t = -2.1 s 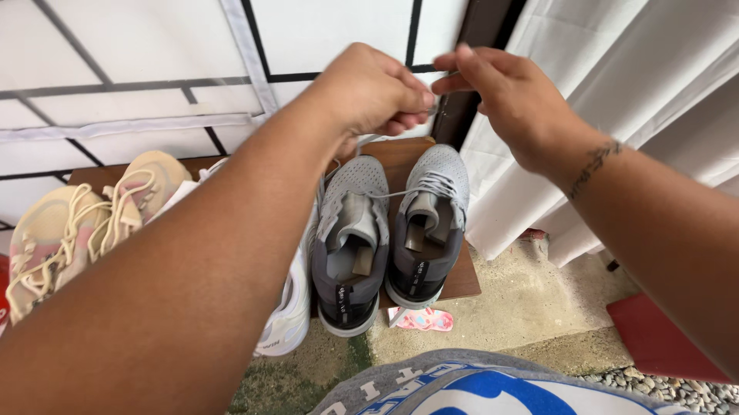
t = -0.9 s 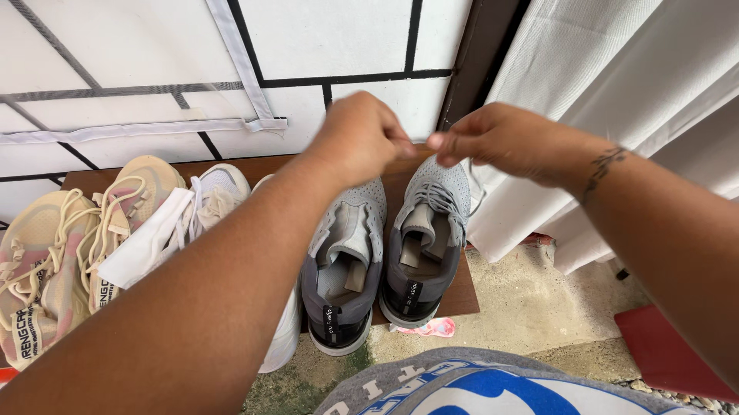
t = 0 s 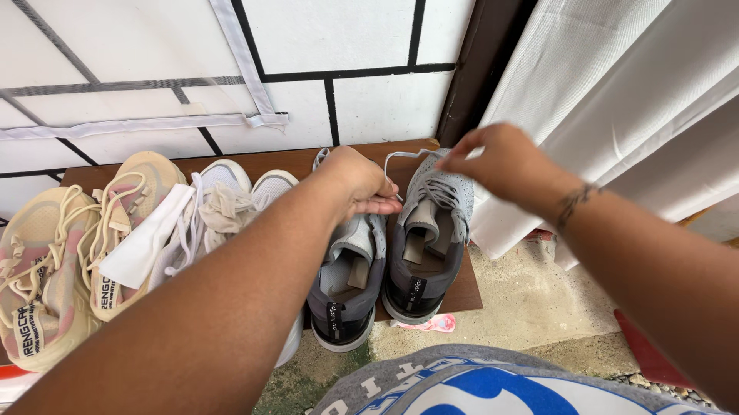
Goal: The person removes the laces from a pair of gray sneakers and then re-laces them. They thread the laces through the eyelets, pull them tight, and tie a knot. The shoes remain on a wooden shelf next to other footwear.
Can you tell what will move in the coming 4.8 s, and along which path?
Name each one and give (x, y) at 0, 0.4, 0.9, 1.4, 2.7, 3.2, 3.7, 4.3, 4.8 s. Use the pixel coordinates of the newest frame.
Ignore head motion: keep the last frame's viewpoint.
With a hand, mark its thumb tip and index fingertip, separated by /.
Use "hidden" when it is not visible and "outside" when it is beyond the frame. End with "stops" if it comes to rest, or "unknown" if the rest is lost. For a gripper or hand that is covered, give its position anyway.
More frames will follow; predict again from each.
gray shoelace: (430, 184) (422, 176) (425, 180) (425, 181) (429, 191) (432, 196) (415, 194) (430, 187) (430, 187)
left hand: (393, 185)/(395, 189) (398, 187)/(399, 196) (397, 200)/(384, 199) (388, 212)/(384, 208) (400, 214)/(385, 183) (411, 211)/(410, 208) (331, 166)/(297, 143) (425, 211)/(413, 191) (429, 207)/(393, 187)
right hand: (438, 170)/(452, 165) (416, 215)/(420, 214) (416, 220)/(418, 219) (415, 221)/(415, 217) outside (446, 253)/(459, 241) (430, 266)/(466, 217) (438, 232)/(466, 228) (441, 224)/(462, 180)

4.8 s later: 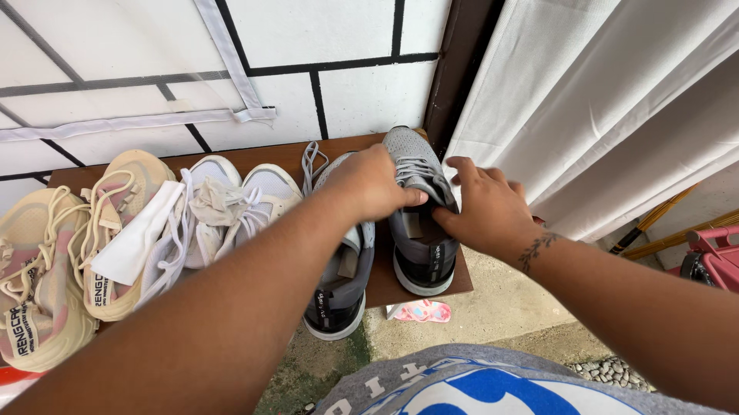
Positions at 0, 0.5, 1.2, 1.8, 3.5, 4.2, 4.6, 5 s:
gray shoelace: (416, 173) (414, 175) (411, 173) (405, 171) (413, 171) (431, 174) (421, 175) (417, 167)
left hand: (419, 197)/(383, 178) (379, 174)/(366, 186) outside (285, 81)/(289, 67) (206, 40)/(215, 56) (263, 80)/(259, 79) (249, 89)/(248, 90) (220, 55)/(220, 59)
right hand: (433, 214)/(452, 169) (436, 206)/(458, 210) outside outside outside (564, 17)/(553, 27) (570, 28)/(565, 30) (534, 52)/(538, 53)

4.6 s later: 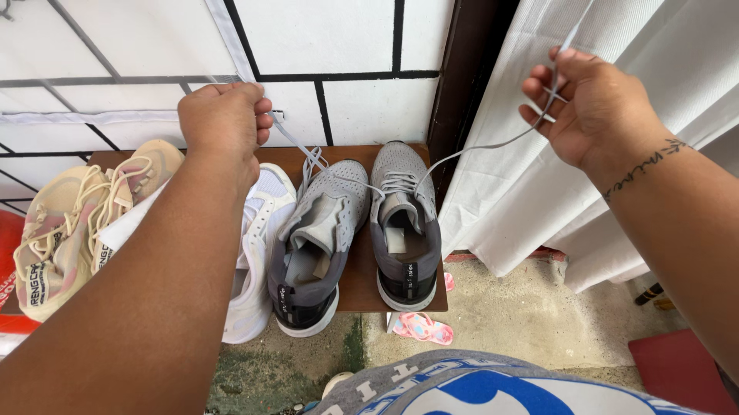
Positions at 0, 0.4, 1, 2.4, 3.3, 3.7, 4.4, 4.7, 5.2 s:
left hand: (256, 91)/(255, 92) (236, 60)/(236, 63) (311, 113)/(304, 110) (352, 187)/(354, 190) (382, 208)/(375, 199) (381, 209)/(377, 196) (384, 205)/(378, 197) (384, 205)/(379, 192) (388, 210)/(379, 201)
right hand: (561, 58)/(556, 59) (524, 78)/(526, 79) (481, 29)/(471, 49) (396, 173)/(409, 156) (397, 229)/(399, 220) (401, 228)/(402, 220) (400, 211)/(403, 220) (400, 218)/(398, 218) (400, 222)/(401, 221)

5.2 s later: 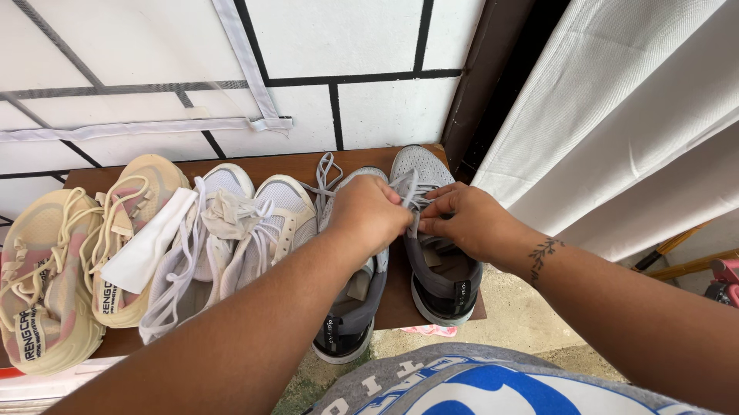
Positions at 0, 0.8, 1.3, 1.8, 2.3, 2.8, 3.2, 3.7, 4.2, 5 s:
gray shoelace: (416, 193) (415, 196) (422, 198) (434, 197) (427, 195) (418, 197) (419, 195) (413, 193) (409, 194) (415, 192)
left hand: (410, 220)/(399, 210) (426, 225)/(399, 217) (410, 224)/(375, 199) (397, 187)/(393, 187) (383, 185)/(382, 183) (401, 233)/(394, 207) (408, 236)/(395, 212) (393, 194)/(397, 208) (372, 185)/(382, 194) (420, 222)/(393, 208)
right hand: (423, 231)/(421, 228) (428, 228)/(436, 232) (453, 206)/(453, 215) (497, 162)/(491, 173) (497, 157)/(492, 166) (449, 197)/(461, 197) (454, 242)/(474, 209) (424, 214)/(443, 214) (418, 221)/(420, 216) (423, 213)/(424, 214)

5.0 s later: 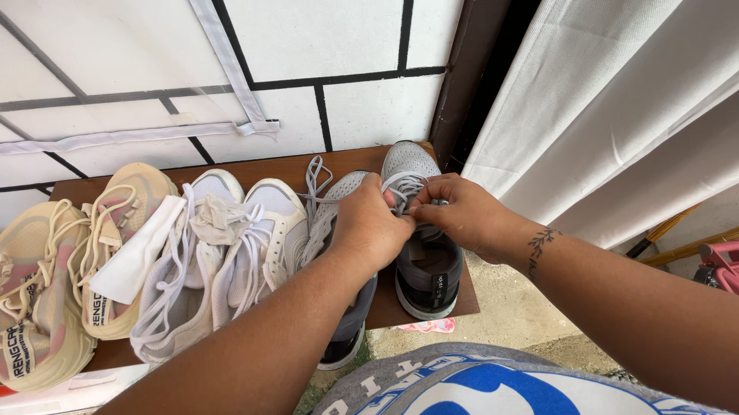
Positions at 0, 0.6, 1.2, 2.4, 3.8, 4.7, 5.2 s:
gray sneaker with black heel: (423, 231) (419, 228) (421, 230) (422, 232) (433, 231) (432, 235) (437, 236)
gray shoelace: (405, 189) (422, 193) (413, 188) (402, 194) (441, 203) (423, 206) (422, 206)
left hand: (412, 219)/(384, 206) (402, 219)/(385, 209) (397, 164)/(397, 178) (242, 39)/(268, 44) (436, 187)/(446, 193) (449, 204)/(450, 207) (447, 208)/(451, 208)
right hand: (414, 210)/(416, 211) (503, 174)/(506, 184) (468, 44)/(453, 74) (404, 224)/(425, 197) (458, 224)/(461, 216) (458, 221)/(464, 219) (460, 220)/(466, 221)

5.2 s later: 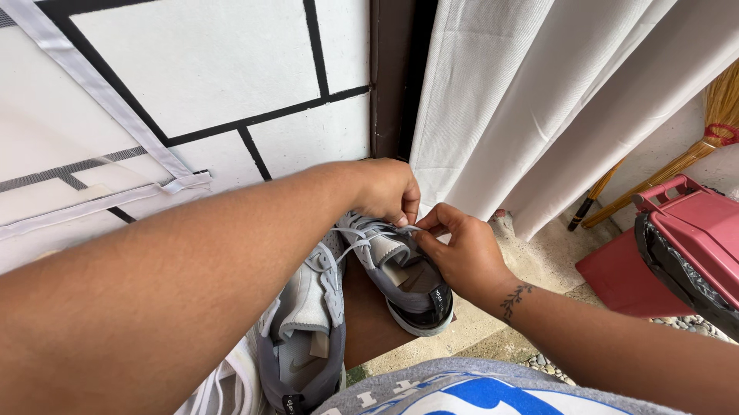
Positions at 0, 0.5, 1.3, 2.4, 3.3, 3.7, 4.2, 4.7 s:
gray sneaker with black heel: (398, 256) (395, 257) (388, 258) (395, 254) (377, 263) (380, 260) (374, 253) (376, 253)
gray shoelace: (376, 231) (392, 238) hidden (370, 249) (366, 239) (356, 232) (356, 232) hidden
left hand: (402, 226)/(406, 225) (405, 224)/(403, 226) (407, 256)/(387, 247) (333, 265)/(317, 278) (364, 250)/(334, 225) (372, 273)/(342, 226) (361, 255)/(332, 228) (394, 242)/(373, 234)
right hand: (416, 236)/(423, 235) (411, 238)/(419, 237) (411, 234)/(422, 232) (405, 219)/(403, 223) (411, 236)/(414, 235) (400, 280)/(394, 205) (395, 259)/(400, 209) (400, 261)/(405, 238)

